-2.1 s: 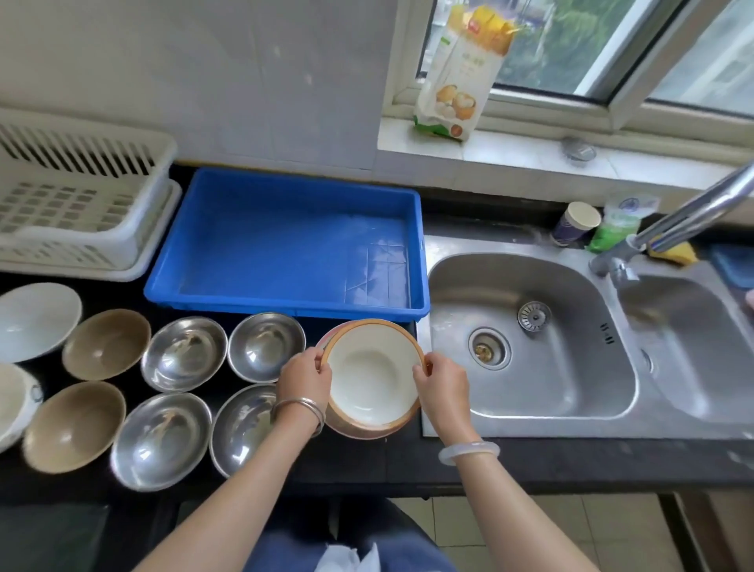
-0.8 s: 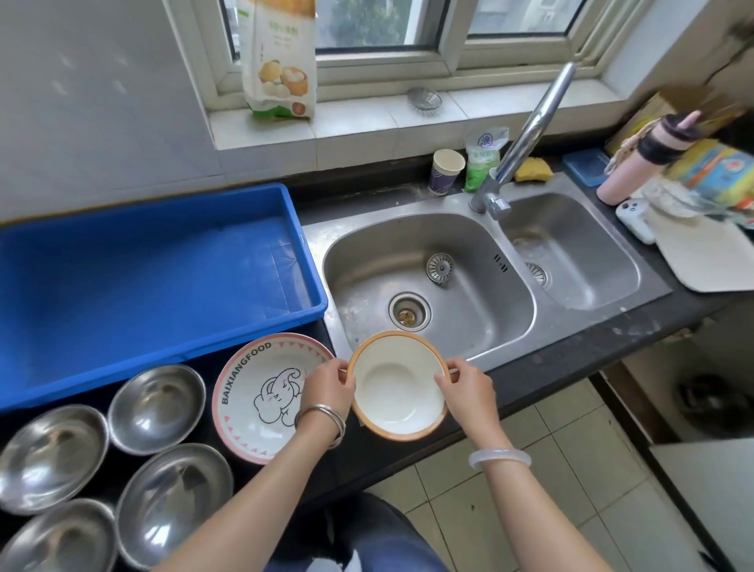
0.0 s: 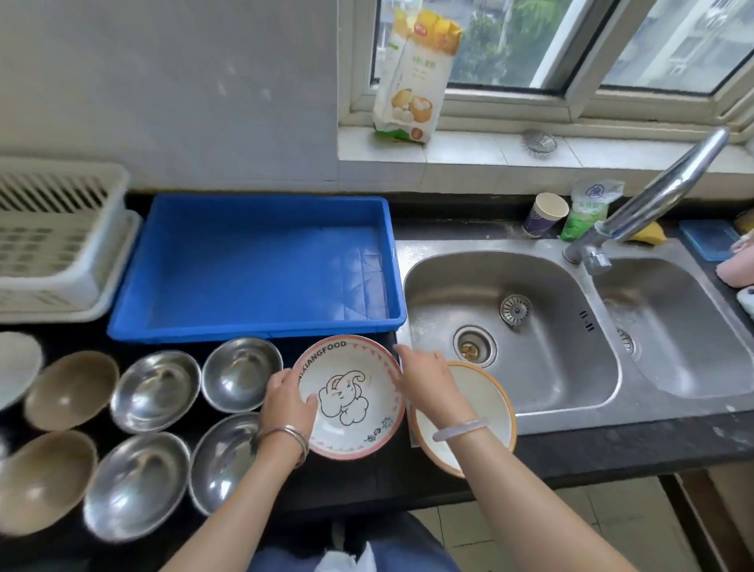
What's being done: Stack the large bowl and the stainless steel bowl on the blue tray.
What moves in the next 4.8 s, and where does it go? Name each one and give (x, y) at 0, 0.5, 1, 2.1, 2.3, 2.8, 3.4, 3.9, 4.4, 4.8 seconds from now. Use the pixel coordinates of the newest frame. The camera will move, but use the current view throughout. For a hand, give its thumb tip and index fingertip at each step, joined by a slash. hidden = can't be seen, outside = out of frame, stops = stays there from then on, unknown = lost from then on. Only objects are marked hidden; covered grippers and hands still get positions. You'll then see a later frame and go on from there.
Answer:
orange-rimmed white bowl: (467, 419) (467, 419) (467, 419) (467, 419) (467, 419) (467, 419) (467, 419) (457, 419) (452, 413) (380, 343)
large pink-rimmed elephant bowl: (346, 396) (340, 395) (276, 299) (208, 265) (201, 250) (197, 238) stops
left hand: (310, 395)/(303, 367) (279, 393)/(289, 376) (216, 306)/(217, 305) (177, 292)/(182, 283) (178, 281)/(184, 277) (175, 269)/(179, 264) (207, 286)/(201, 283) (412, 378)/(405, 367) (411, 401)/(416, 383) (335, 329)/(335, 327)
right hand: (391, 360)/(394, 351) (390, 355)/(372, 344) (336, 286)/(324, 271) (253, 271)/(248, 272) (242, 261)/(247, 260) (236, 252)/(246, 251) (276, 253)/(267, 256) (471, 369)/(458, 357) (493, 395)/(484, 387) (425, 327)/(418, 322)

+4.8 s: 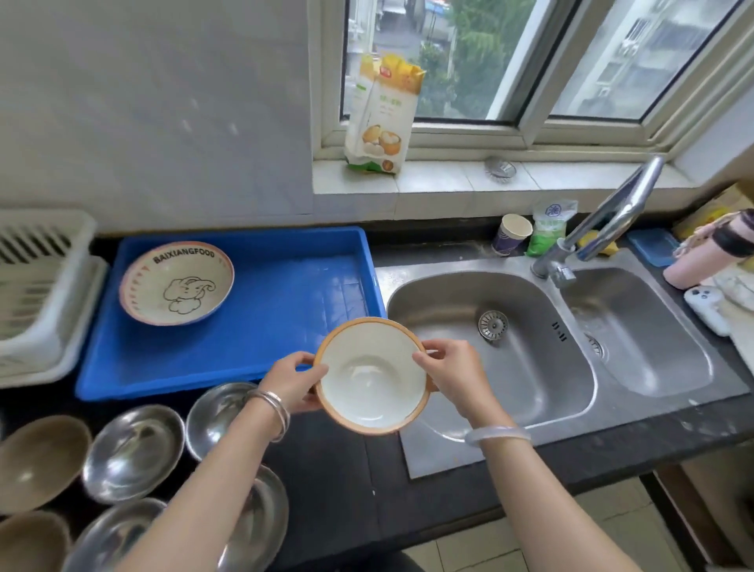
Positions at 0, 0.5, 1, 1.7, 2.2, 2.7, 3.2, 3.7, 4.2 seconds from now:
orange-rimmed white bowl: (372, 376) (212, 286) (169, 269) (173, 276) stops
small stainless steel bowl: (220, 419) (220, 419) (220, 419) (220, 419) (220, 419) (220, 419) (247, 424) (261, 369) (280, 288)
wide stainless steel bowl: (251, 519) (251, 519) (251, 519) (251, 519) (251, 519) (251, 519) (245, 520) (260, 455) (260, 335)
left hand: (327, 366)/(326, 364) (165, 301)/(174, 286) (119, 282)/(126, 268) (126, 293)/(133, 279) (133, 326)/(132, 317) (214, 471)/(216, 451) (199, 488)/(219, 470) (216, 438)/(219, 424) (221, 337)/(221, 326)
right hand: (415, 356)/(408, 351) (265, 274)/(259, 271) (215, 260)/(208, 261) (221, 271)/(214, 270) (222, 283)/(217, 281) (265, 410)/(264, 409) (291, 417)/(280, 426) (301, 373)/(289, 376) (317, 300)/(308, 301)

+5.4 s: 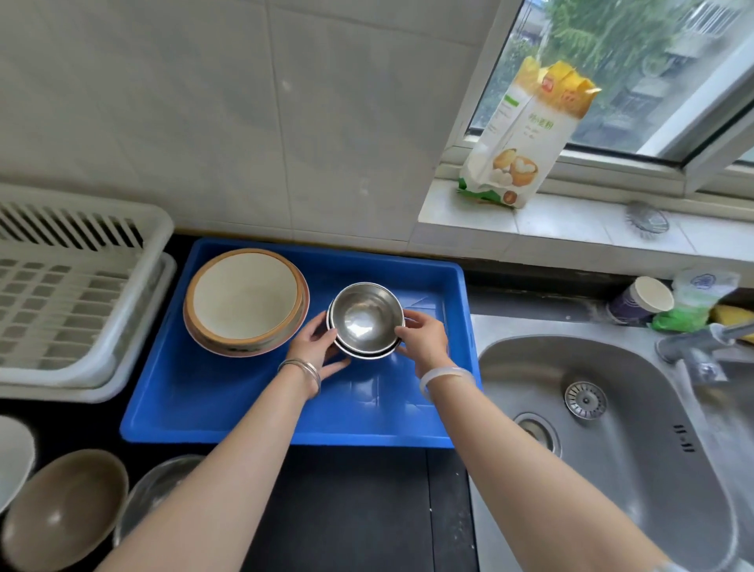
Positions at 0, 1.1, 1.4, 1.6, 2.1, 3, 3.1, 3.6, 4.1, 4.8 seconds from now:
small stainless steel bowl: (366, 316) (348, 290) (348, 299) stops
wide stainless steel bowl: (364, 329) (346, 302) (349, 308) stops
small stainless steel bowl: (154, 495) (154, 495) (154, 495) (154, 495) (177, 517) (241, 508) (245, 507) (251, 546) (255, 535) (358, 290)
wide stainless steel bowl: outside outside outside outside outside outside outside (251, 559) (255, 546) (358, 295)
left hand: (339, 329)/(337, 311) (330, 329)/(323, 323) (296, 377)/(291, 359) (218, 480)/(222, 457) outside (162, 566)/(176, 567) (163, 554)/(178, 555) (195, 547)/(201, 552) (203, 541)/(212, 540) (319, 303)/(319, 280)
right hand: (398, 333)/(397, 315) (372, 319)/(377, 303) (365, 344)/(354, 338) (298, 428)/(287, 435) (230, 505)/(234, 491) (297, 491)/(285, 494) (301, 487)/(289, 493) (306, 505)/(302, 508) (295, 502)/(292, 492) (395, 284)/(383, 283)

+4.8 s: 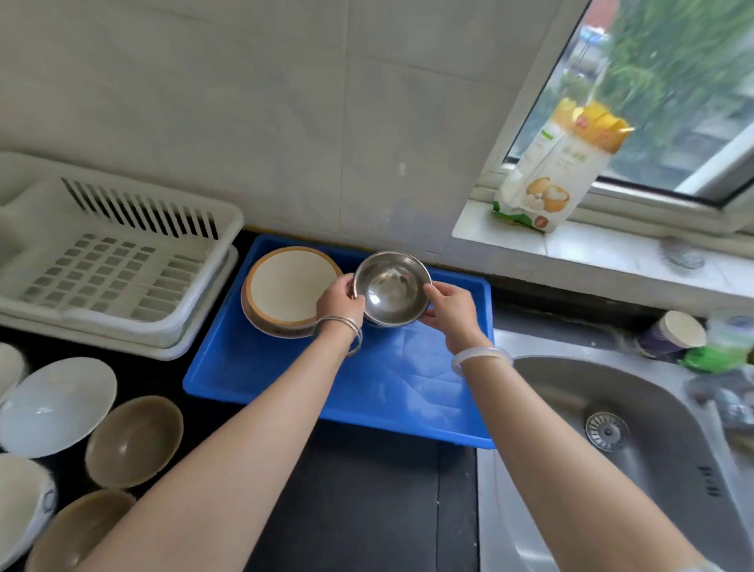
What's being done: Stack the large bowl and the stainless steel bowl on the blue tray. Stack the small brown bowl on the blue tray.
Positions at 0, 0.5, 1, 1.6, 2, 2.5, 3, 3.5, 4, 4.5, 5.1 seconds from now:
small brown bowl: (134, 441) (134, 441) (134, 441) (134, 441) (134, 441) (146, 432) (125, 522) (148, 524) (295, 383) (435, 357) (444, 323)
small brown bowl: (77, 531) (77, 531) (77, 531) (77, 531) (77, 531) (113, 533) (158, 523) (160, 521) (301, 382) (432, 360) (442, 329)
left hand: (357, 296)/(359, 277) (359, 291)/(353, 276) (369, 304)/(352, 279) (304, 375)/(305, 357) (139, 547)/(128, 515) outside/(30, 571) (70, 562)/(90, 543) (98, 561)/(99, 540) (253, 390)/(253, 386) (408, 357)/(405, 353) (425, 337)/(423, 333)
right hand: (425, 288)/(415, 286) (423, 289)/(414, 298) (411, 289)/(417, 276) (366, 341)/(354, 350) (210, 447)/(217, 440) (184, 431)/(183, 417) (169, 496)/(164, 487) (181, 502)/(186, 473) (336, 372)/(324, 363) (461, 382)/(454, 365) (451, 347)/(448, 338)

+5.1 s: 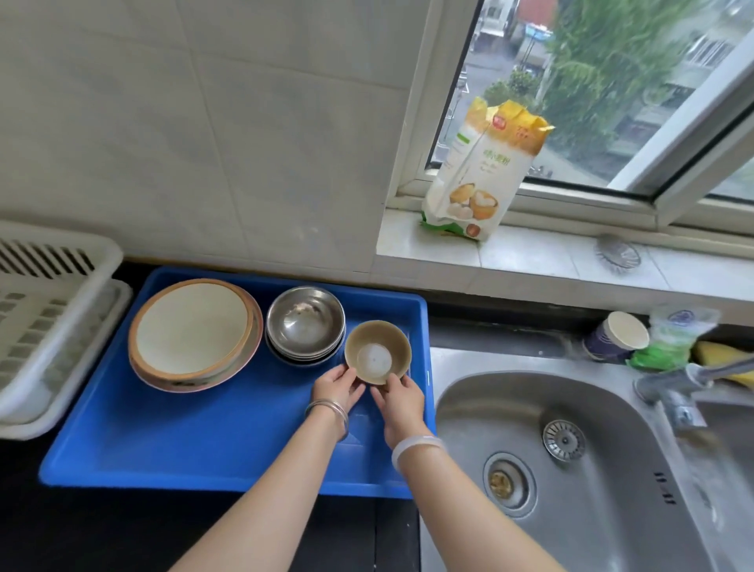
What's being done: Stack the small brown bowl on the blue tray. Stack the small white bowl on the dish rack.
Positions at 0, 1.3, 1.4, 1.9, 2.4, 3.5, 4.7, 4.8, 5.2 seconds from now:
small brown bowl: (377, 351) (390, 324) stops
small brown bowl: (377, 356) (387, 334) (387, 334) (387, 334) (387, 334) (387, 334) hidden hidden hidden
left hand: (354, 371)/(354, 364) (107, 481)/(123, 461) outside/(1, 516) outside outside outside outside outside outside
right hand: (384, 379)/(383, 367) (136, 458)/(133, 475) (49, 496)/(50, 511) outside outside outside outside outside outside

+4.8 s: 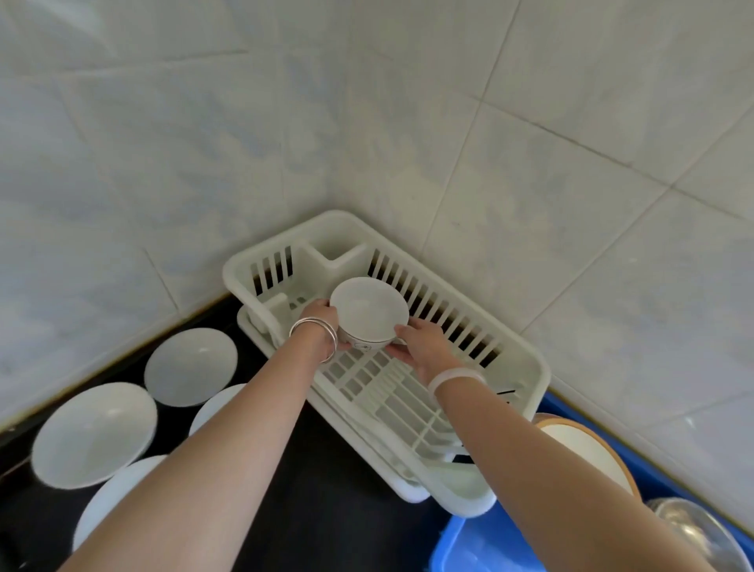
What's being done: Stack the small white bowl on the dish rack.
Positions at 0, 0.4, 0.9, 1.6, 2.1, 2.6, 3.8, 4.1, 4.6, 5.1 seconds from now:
small white bowl: (216, 406) (216, 406) (216, 406) (216, 406) (246, 427) (161, 474) (236, 428) (386, 336) (450, 363) (447, 363)
small white bowl: (113, 495) (113, 495) (113, 495) (113, 495) (149, 516) (141, 533) (229, 442) (385, 346) (448, 373) (446, 373)
left hand: (334, 316)/(340, 304) (334, 306)/(340, 295) (331, 297)/(332, 302) (134, 524)/(119, 473) (106, 571)/(79, 533) (56, 565)/(87, 524) (155, 455)/(158, 432) (335, 349)/(345, 337) (410, 372)/(418, 366) (414, 374)/(418, 360)
right hand: (394, 329)/(398, 318) (392, 316)/(398, 308) (405, 318)/(387, 321) (291, 452)/(287, 439) (280, 450)/(270, 461) (206, 473)/(200, 487) (279, 439)/(268, 397) (431, 337)/(417, 328) (471, 324)/(472, 350) (466, 346)/(480, 340)

